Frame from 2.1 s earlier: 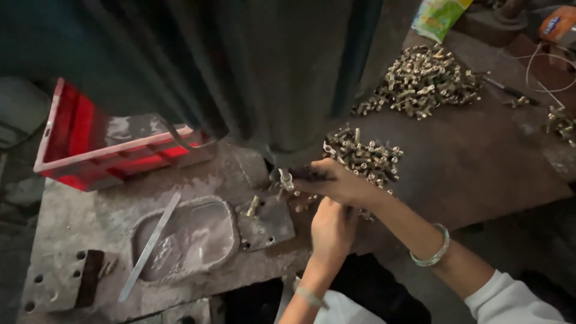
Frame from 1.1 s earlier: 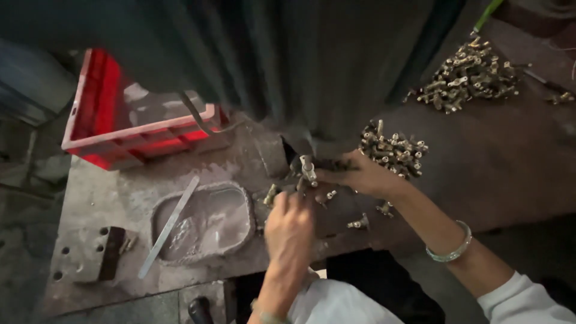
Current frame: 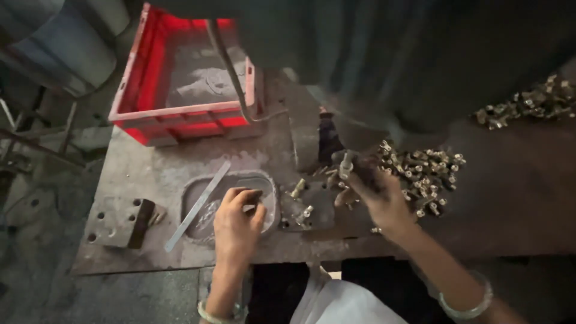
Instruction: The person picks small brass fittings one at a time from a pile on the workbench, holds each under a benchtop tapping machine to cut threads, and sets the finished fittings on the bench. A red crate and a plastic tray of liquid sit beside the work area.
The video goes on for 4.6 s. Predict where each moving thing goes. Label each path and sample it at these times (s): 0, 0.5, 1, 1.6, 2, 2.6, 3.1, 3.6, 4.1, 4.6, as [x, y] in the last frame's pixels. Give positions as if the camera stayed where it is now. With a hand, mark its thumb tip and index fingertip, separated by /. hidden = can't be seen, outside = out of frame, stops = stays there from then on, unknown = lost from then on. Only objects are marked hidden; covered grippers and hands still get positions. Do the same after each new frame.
brass valve fitting: [298, 188] [298, 188] [298, 188] [298, 188] [299, 200] [302, 218] hidden hidden hidden hidden
brass valve fitting: [346, 167] [346, 170] [343, 170] [342, 169] [343, 166] [345, 168] [315, 178] [292, 187] stops
brass valve fitting: [304, 216] [304, 216] [304, 216] [304, 216] [304, 216] [304, 216] [304, 216] [304, 216] [311, 203] [350, 173]
small brass valve plug: [251, 207] [253, 201] [285, 224] hidden hidden hidden hidden hidden hidden hidden
left hand: [261, 203]/[259, 189] [259, 198]/[259, 188] [282, 239]/[278, 229] [292, 235]/[282, 223] [300, 206]/[295, 187] [304, 233]/[295, 215] [321, 202]/[326, 178] [314, 259]/[315, 250] [312, 218]/[302, 195] [344, 189]/[315, 158]
right hand: [346, 180]/[336, 175] [347, 179]/[337, 171] [347, 179]/[337, 173] [347, 176]/[339, 169] [345, 178]/[337, 170] [349, 180]/[340, 173] [351, 196]/[346, 190] [352, 262]/[339, 236] [331, 224]/[323, 209] [361, 183]/[357, 171]

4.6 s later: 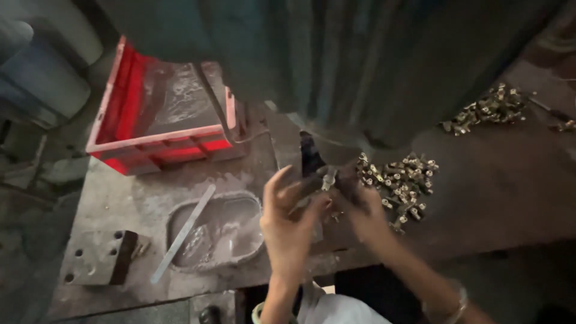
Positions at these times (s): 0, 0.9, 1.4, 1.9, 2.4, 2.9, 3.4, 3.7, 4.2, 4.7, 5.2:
brass valve fitting: [274, 199] [274, 199] [274, 199] [274, 199] [274, 199] [274, 199] [274, 199] [274, 199] [274, 199] [277, 211] [288, 199]
brass valve fitting: [328, 180] [322, 173] [324, 172] [320, 170] [324, 178] [320, 181] [319, 177] stops
brass valve fitting: [354, 237] [341, 240] [299, 222] [293, 222] stops
small brass valve plug: hidden hidden [348, 225] [312, 231] [278, 236] [245, 242] [284, 241] hidden hidden hidden hidden
left hand: [322, 197]/[292, 169] [346, 254]/[341, 229] [291, 242]/[291, 212] [374, 232]/[368, 215] [242, 233]/[244, 221] [241, 243]/[247, 235] [283, 256]/[278, 248] [292, 243]/[285, 233] [277, 212]/[268, 198] [286, 221]/[275, 207] [288, 214]/[268, 189]
right hand: [340, 189]/[334, 178] [329, 181]/[315, 177] [329, 178]/[318, 179] [328, 181]/[318, 180] [328, 190]/[316, 181] [326, 187]/[317, 178] [322, 188]/[315, 182] [325, 184]/[316, 175] [327, 185]/[319, 178] [330, 182]/[320, 174] [328, 188]/[320, 186]

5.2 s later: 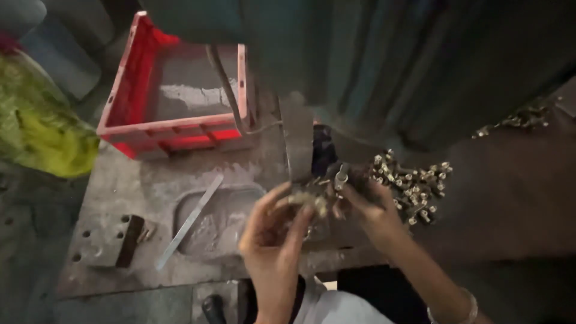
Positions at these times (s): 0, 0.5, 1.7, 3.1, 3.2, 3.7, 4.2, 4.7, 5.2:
brass valve fitting: [341, 179] [335, 209] hidden [297, 200] stops
brass valve fitting: [308, 225] [308, 225] [342, 180] [338, 177] [337, 178] [342, 178] [343, 178] [348, 179] [347, 182]
brass valve fitting: hidden hidden hidden [386, 245] [370, 233] [351, 228] [333, 223] [315, 219] [315, 219]
left hand: [306, 216]/[287, 189] [289, 217]/[293, 199] [345, 201]/[336, 177] [372, 246]/[374, 232] [358, 245]/[355, 227] [315, 228]/[318, 207] [340, 210]/[340, 202] [264, 241]/[267, 225] [255, 237]/[255, 228]
right hand: [345, 193]/[337, 190] [344, 218]/[334, 218] [350, 196]/[344, 186] [323, 194]/[338, 184] [335, 174]/[329, 182] [319, 200]/[339, 197] [317, 191]/[317, 190] [319, 173]/[329, 185] [322, 176]/[328, 187]

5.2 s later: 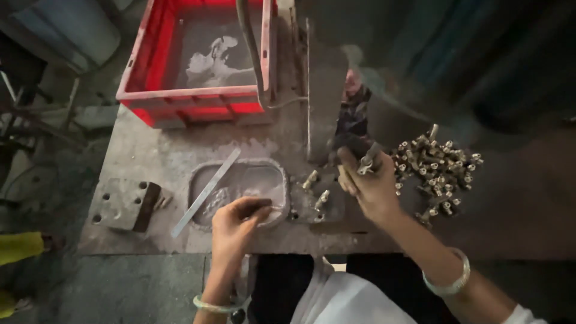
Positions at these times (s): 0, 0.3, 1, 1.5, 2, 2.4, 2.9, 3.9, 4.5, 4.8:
brass valve fitting: [311, 181] [311, 181] [311, 181] [314, 196] [317, 212] [314, 195] hidden hidden hidden hidden
brass valve fitting: [367, 164] [363, 164] [363, 162] [364, 163] [365, 162] [365, 164] [360, 176] hidden [323, 188] [323, 188]
brass valve fitting: [321, 202] [321, 202] [321, 202] [321, 202] [321, 202] [321, 202] [321, 202] [366, 190] [387, 147] [384, 155]
small brass valve plug: [275, 209] [302, 222] hidden hidden hidden hidden hidden hidden hidden hidden
left hand: [265, 215]/[266, 206] [294, 234]/[293, 223] [326, 221]/[320, 212] [306, 201]/[309, 182] [316, 215]/[308, 196] [322, 207]/[310, 184] [312, 200]/[318, 177] [365, 198]/[356, 177] [410, 237]/[414, 213] [426, 218]/[426, 207]
right hand: [341, 157]/[346, 168] [335, 155]/[335, 157] [335, 150]/[342, 165] [336, 151]/[344, 166] [340, 147]/[352, 171] [339, 151]/[346, 174] [341, 187]/[342, 177] [343, 202]/[342, 185] [354, 139]/[357, 155] [346, 144]/[358, 157]

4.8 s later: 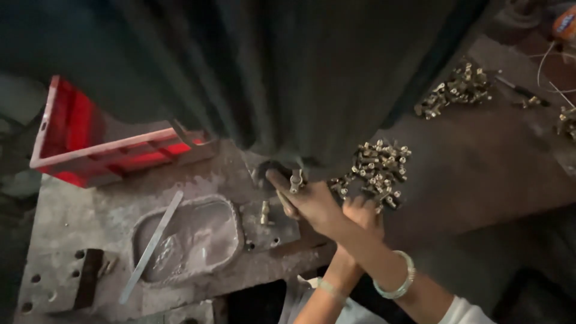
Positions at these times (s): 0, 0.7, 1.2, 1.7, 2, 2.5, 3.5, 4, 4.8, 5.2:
brass valve fitting: hidden [281, 245] [267, 243] stops
small brass valve plug: hidden hidden hidden hidden hidden hidden hidden hidden [325, 220] [309, 228]
left hand: [375, 220]/[372, 210] [282, 261]/[288, 227] [308, 199]/[305, 187] [321, 242]/[322, 227] [313, 236]/[314, 220] [312, 231]/[307, 212] [326, 298]/[329, 292] [319, 281]/[315, 281] [280, 235]/[280, 221] [333, 228]/[334, 221]
right hand: [277, 171]/[292, 179] [277, 196]/[296, 207] [267, 197]/[280, 204] [270, 177]/[281, 193] [273, 176]/[292, 202] [270, 197]/[292, 211] [267, 195]/[271, 203] [268, 195]/[281, 207] [274, 204]/[290, 202] [269, 204]/[285, 205]

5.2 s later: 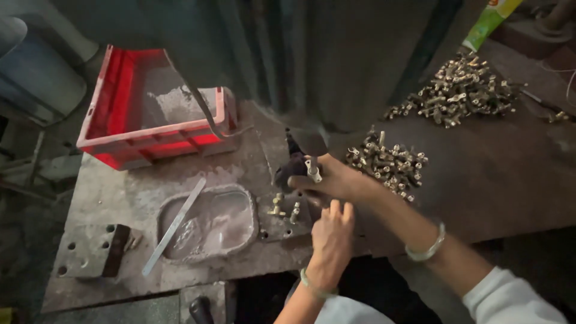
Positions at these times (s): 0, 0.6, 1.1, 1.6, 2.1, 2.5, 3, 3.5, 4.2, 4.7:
brass valve fitting: [276, 207] [276, 207] [276, 207] [276, 207] [282, 205] [287, 194] [285, 207] hidden hidden hidden
brass valve fitting: [313, 169] [317, 179] [317, 178] [318, 170] [321, 170] [319, 172] [325, 201] [283, 209] [283, 206] [284, 203]
brass valve fitting: [295, 212] [295, 212] [295, 212] [295, 212] [295, 212] [295, 212] [295, 212] [304, 197] [315, 175] [315, 175]
small brass valve plug: [324, 215] [295, 226] [272, 235] hidden hidden hidden hidden hidden hidden hidden
left hand: [345, 222]/[347, 216] [238, 246]/[240, 237] [273, 253]/[270, 243] [290, 226]/[282, 222] [284, 212]/[276, 197] [277, 211]/[253, 179] [288, 214]/[285, 197] [224, 212]/[211, 193] [303, 195]/[282, 175] [330, 207]/[322, 198]
right hand: [288, 191]/[302, 193] [288, 174]/[295, 188] [291, 173]/[299, 189] [291, 169]/[299, 177] [292, 169]/[298, 181] [296, 168]/[296, 173] [320, 205]/[323, 201] [322, 234]/[312, 227] [326, 193]/[321, 183] [318, 192]/[315, 186]

